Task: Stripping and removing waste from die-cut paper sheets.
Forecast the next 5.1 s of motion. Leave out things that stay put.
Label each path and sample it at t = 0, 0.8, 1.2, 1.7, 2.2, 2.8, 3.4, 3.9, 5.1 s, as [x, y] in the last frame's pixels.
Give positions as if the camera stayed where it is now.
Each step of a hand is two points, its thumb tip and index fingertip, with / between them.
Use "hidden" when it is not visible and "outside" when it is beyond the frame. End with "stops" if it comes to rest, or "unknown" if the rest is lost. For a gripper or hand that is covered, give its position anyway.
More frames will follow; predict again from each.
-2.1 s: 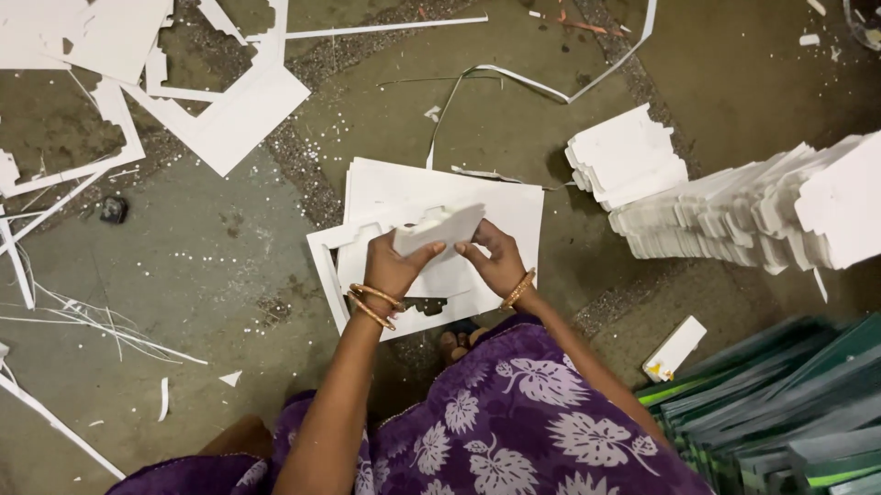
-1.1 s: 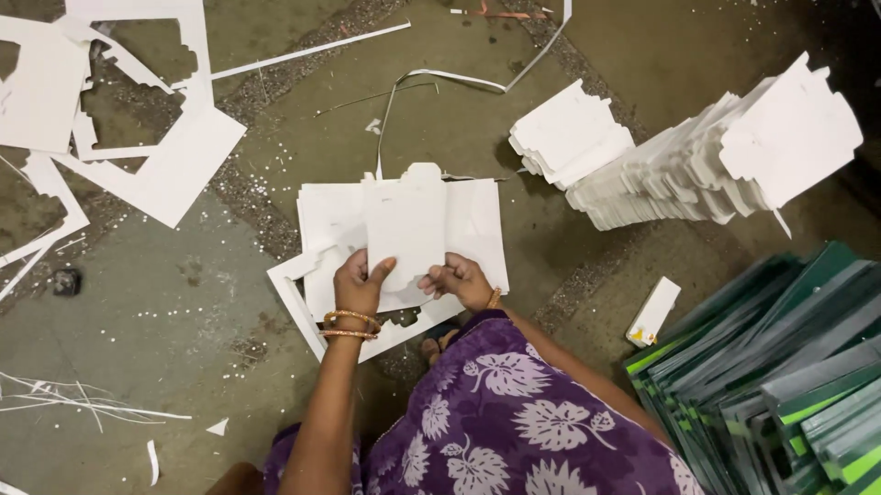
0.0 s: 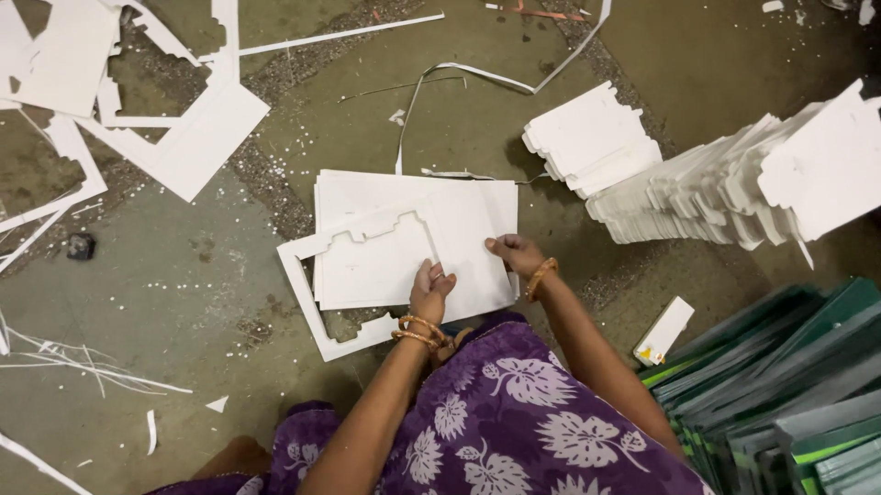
white paper waste frame: [406, 261] [113, 254] [138, 276] stops
thin batch of die-cut sheets: hidden [425, 238] [430, 242] [427, 238] [412, 247] [426, 212] [439, 247] [450, 268] [384, 251]
bundle of white die-cut blanks: hidden hidden hidden hidden hidden hidden hidden [398, 291] [474, 173]
left hand: [452, 274]/[427, 259] [222, 240]/[224, 232] [357, 266]/[307, 243] [363, 264]/[315, 243] [312, 245]/[289, 222] [346, 239]/[292, 191] [357, 271]/[361, 250] [383, 296]/[397, 281] [296, 238]/[299, 242]
right hand: [489, 243]/[494, 247] [486, 252]/[481, 249] [518, 246]/[528, 240] [513, 241]/[523, 238] [512, 255]/[506, 243] [515, 221]/[531, 173] [547, 175]/[545, 187] [515, 177]/[517, 205] [499, 194]/[492, 189]

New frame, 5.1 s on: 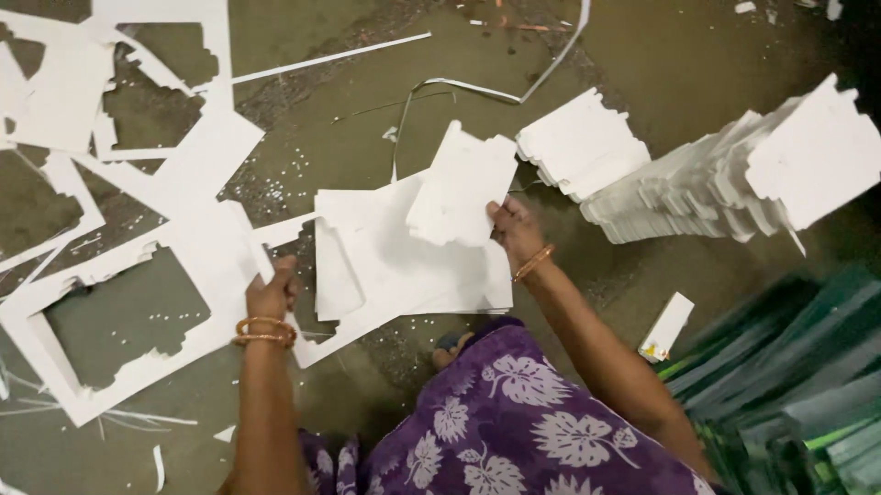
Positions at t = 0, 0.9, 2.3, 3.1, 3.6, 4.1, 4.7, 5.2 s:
thin batch of die-cut sheets: [379, 268] [365, 256] [358, 255] [338, 274] [316, 265] [311, 269] [284, 274] [117, 269]
bundle of white die-cut blanks: [463, 187] [571, 141] [571, 141] [571, 141] [571, 141] [571, 141] [571, 141] hidden
bundle of white die-cut blanks: hidden hidden hidden [405, 275] [373, 264] [355, 282] [461, 200] [578, 134]
left hand: [291, 261]/[294, 264] [374, 262]/[329, 254] [381, 265]/[373, 246] [406, 289]/[398, 259] [380, 271]/[357, 262] [301, 235]/[311, 239] [252, 245]/[281, 252] outside/[32, 284]
right hand: [488, 206]/[481, 201] [444, 250]/[458, 225] [462, 185]/[450, 198] [434, 177]/[449, 215] [432, 185]/[438, 181] [374, 289]/[373, 273] [489, 192]/[483, 185] [611, 134]/[611, 144]

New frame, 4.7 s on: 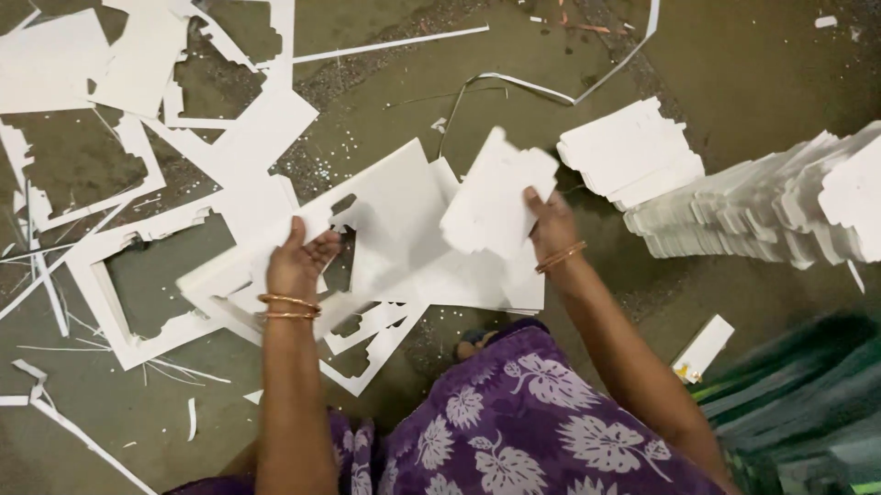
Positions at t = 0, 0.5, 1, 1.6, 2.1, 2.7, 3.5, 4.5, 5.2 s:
thin batch of die-cut sheets: [328, 245] [171, 227] [216, 221] stops
bundle of white die-cut blanks: [498, 195] [627, 139] [620, 140] stops
white paper waste frame: [385, 316] [385, 316] [379, 264] [274, 176] [119, 308] stops
thick batch of die-cut sheets: hidden hidden hidden [448, 241] [448, 241] [451, 241] [457, 247] [455, 221] [454, 205]
left hand: [294, 218]/[319, 228] [59, 243]/[94, 234] [415, 305]/[387, 263] [198, 218]/[200, 183] [266, 246]/[206, 236] [380, 243]/[337, 235] [403, 221]/[386, 227] [359, 242]/[335, 208] [377, 232]/[354, 222]
right hand: [528, 189]/[523, 182] [660, 142]/[659, 152] [581, 189]/[624, 170] [528, 235]/[544, 216] [535, 253]/[540, 250] [523, 259]/[541, 246] [525, 258]/[546, 245] [556, 223]/[567, 183] [533, 217]/[538, 208]

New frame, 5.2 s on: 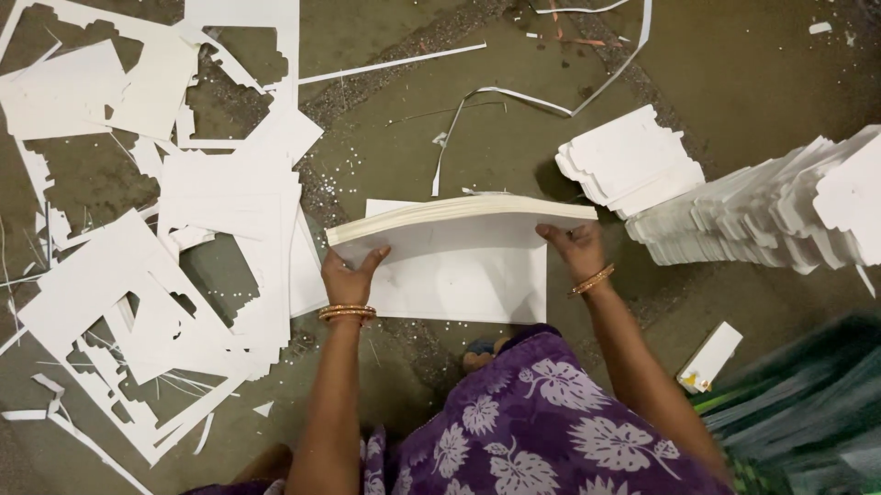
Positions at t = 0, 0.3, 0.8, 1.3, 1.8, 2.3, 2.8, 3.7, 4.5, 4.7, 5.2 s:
thick batch of die-cut sheets: [461, 220] [462, 222] [458, 251] [471, 278] [454, 273] [448, 262] [455, 260] [468, 256] [472, 243] [471, 239] [473, 251]
bundle of white die-cut blanks: hidden hidden hidden [433, 315] [427, 298] [417, 288] [423, 287] [424, 289] [431, 283] [426, 277] [436, 281]
left hand: [386, 248]/[362, 239] [383, 264]/[364, 272] [383, 271]/[371, 263] [412, 310]/[429, 292] [409, 299]/[409, 276] [401, 291]/[394, 277] [409, 291]/[404, 271] [414, 225]/[393, 246] [423, 213]/[399, 236] [420, 211]/[396, 237] [414, 212]/[400, 235]
right hand: [540, 230]/[544, 222] [540, 231]/[544, 229] [552, 209]/[549, 212] [548, 200]/[546, 226] [513, 193]/[532, 217] [494, 214]/[540, 191] [442, 260]/[445, 269] [416, 273]/[423, 258] [420, 277]/[437, 260] [421, 285]/[440, 271] [432, 264]/[437, 253]

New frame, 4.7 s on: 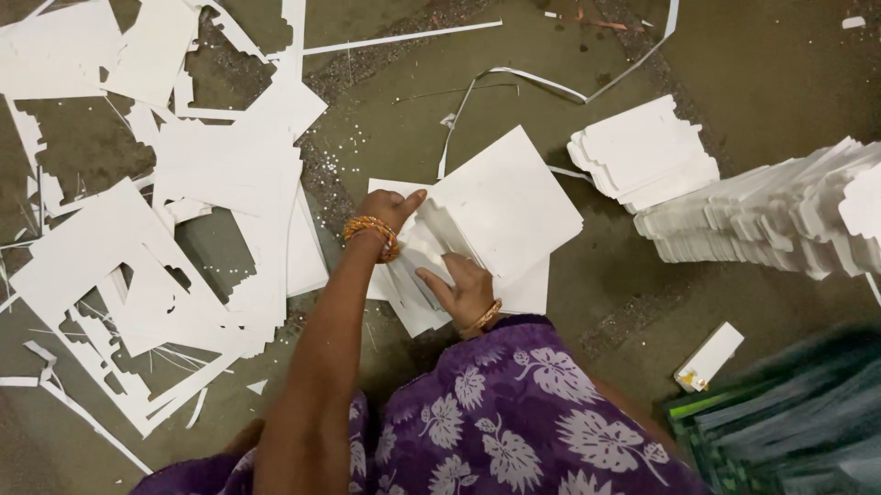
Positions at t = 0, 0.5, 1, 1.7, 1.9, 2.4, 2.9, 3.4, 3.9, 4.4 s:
thick batch of die-cut sheets: [475, 227] [476, 240] [469, 228] [469, 218] [469, 219] [469, 220] [474, 227] [460, 233] [431, 235] [431, 235]
bundle of white die-cut blanks: [427, 264] [438, 269] [422, 262] [422, 246] [420, 245] [432, 243] [441, 260] [448, 254] [482, 194] [476, 224]
left hand: [423, 196]/[397, 221] [417, 196]/[401, 219] [419, 196]/[398, 217] [379, 212]/[384, 220] [370, 215]/[383, 219] [368, 214]/[385, 222] [384, 213]/[386, 236] [370, 229]/[372, 235] [337, 217]/[287, 203] [467, 249]/[437, 217]
right hand: [421, 272]/[441, 258] [434, 252]/[439, 240] [425, 276]/[442, 260] [424, 232]/[433, 220] [420, 237]/[428, 221] [436, 225]/[439, 217] [441, 261]/[438, 242] [456, 256]/[459, 229] [497, 196]/[487, 174] [476, 238]/[476, 196]

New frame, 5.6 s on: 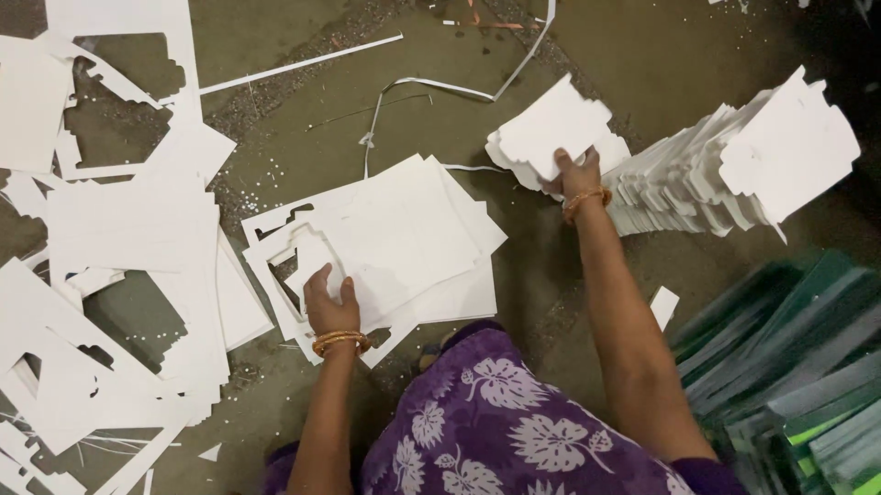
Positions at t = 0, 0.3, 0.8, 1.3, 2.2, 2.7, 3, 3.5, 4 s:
thick batch of die-cut sheets: [372, 250] [372, 250] [372, 250] [372, 250] [363, 260] [333, 251] [346, 269] [336, 240] [349, 270]
bundle of white die-cut blanks: [553, 128] [552, 132] [569, 128] [572, 135] stops
left hand: [346, 280]/[327, 266] [341, 285]/[319, 271] [345, 293]/[321, 279] [362, 278]/[325, 258] [369, 248]/[358, 254] [353, 261]/[324, 231] [374, 268]/[324, 236] [364, 250]/[324, 221] [364, 268]/[343, 254]
right hand: [562, 145]/[572, 138] [544, 158]/[602, 122] [509, 145]/[491, 131] [454, 192]/[467, 148] [438, 212]/[459, 191] [446, 229]/[448, 195] [427, 249]/[426, 196] [427, 221]/[432, 182] [437, 248]/[411, 202]

